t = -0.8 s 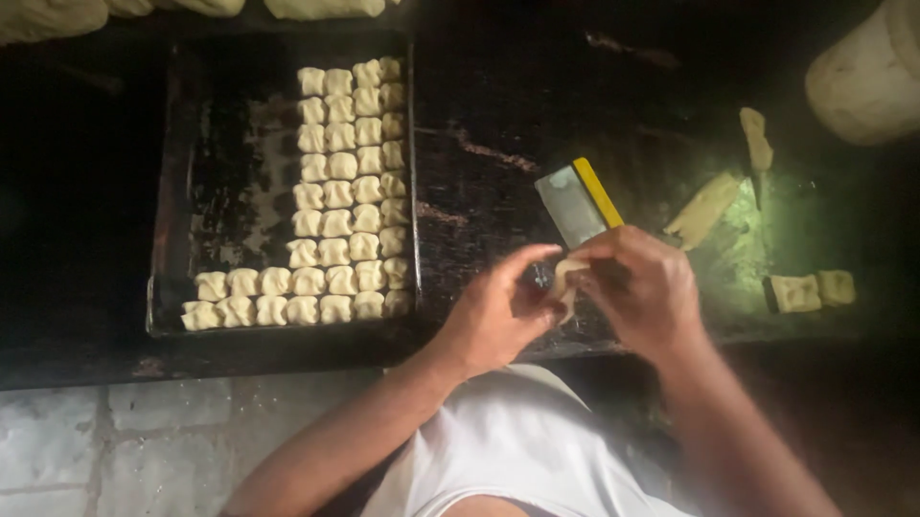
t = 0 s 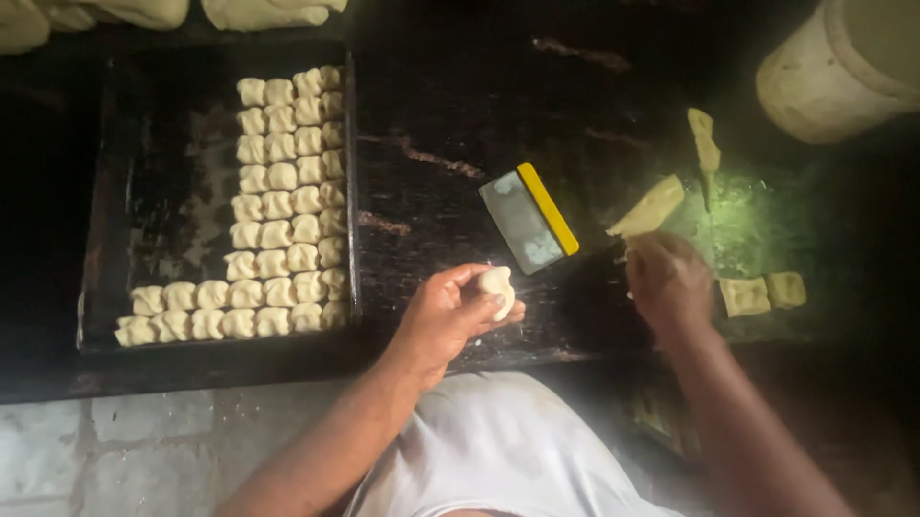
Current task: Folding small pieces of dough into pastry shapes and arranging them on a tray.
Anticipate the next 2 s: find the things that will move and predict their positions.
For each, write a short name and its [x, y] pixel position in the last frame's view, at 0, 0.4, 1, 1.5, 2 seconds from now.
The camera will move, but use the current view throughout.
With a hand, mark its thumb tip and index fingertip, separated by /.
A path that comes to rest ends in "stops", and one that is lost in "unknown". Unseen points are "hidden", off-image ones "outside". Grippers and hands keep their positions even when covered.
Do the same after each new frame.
small folded dough piece: [496, 292] [501, 295] [492, 310] [482, 294] [427, 263]
left hand: [499, 297]/[507, 277] [494, 309]/[515, 287] [475, 323]/[481, 305] [368, 309]/[361, 251] [201, 323]/[171, 287]
right hand: [636, 250]/[636, 245] [540, 327]/[538, 313] [496, 305]/[487, 277] [500, 271]/[490, 250] [426, 272]/[420, 229]

